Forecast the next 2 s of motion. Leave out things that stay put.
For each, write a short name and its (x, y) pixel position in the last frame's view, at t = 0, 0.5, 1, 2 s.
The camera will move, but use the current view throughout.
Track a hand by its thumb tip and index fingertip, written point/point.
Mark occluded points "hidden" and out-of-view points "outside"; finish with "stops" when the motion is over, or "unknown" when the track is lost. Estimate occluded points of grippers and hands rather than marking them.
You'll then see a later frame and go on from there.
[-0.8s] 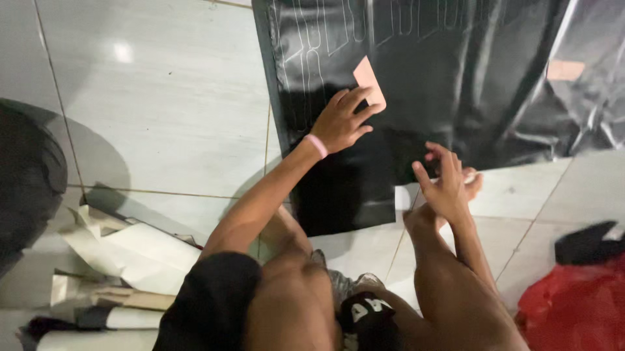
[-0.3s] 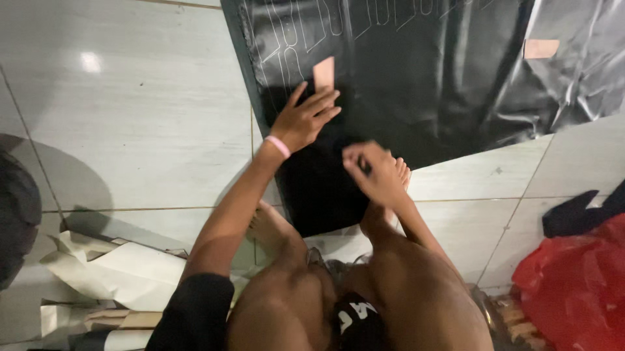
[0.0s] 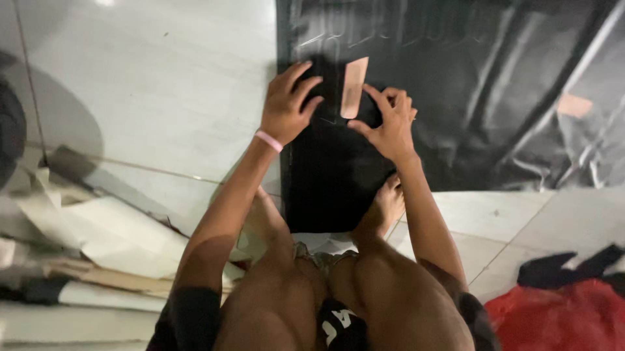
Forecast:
long pink cardboard pattern template: (353, 88) (353, 79) (355, 73) (349, 65)
left hand: (324, 100)/(320, 76) (340, 105)/(341, 74) (342, 103)/(343, 70) (352, 93)/(354, 71)
right hand: (350, 125)/(368, 89) (348, 113)/(364, 78) (350, 109)/(366, 73) (371, 89)/(385, 62)

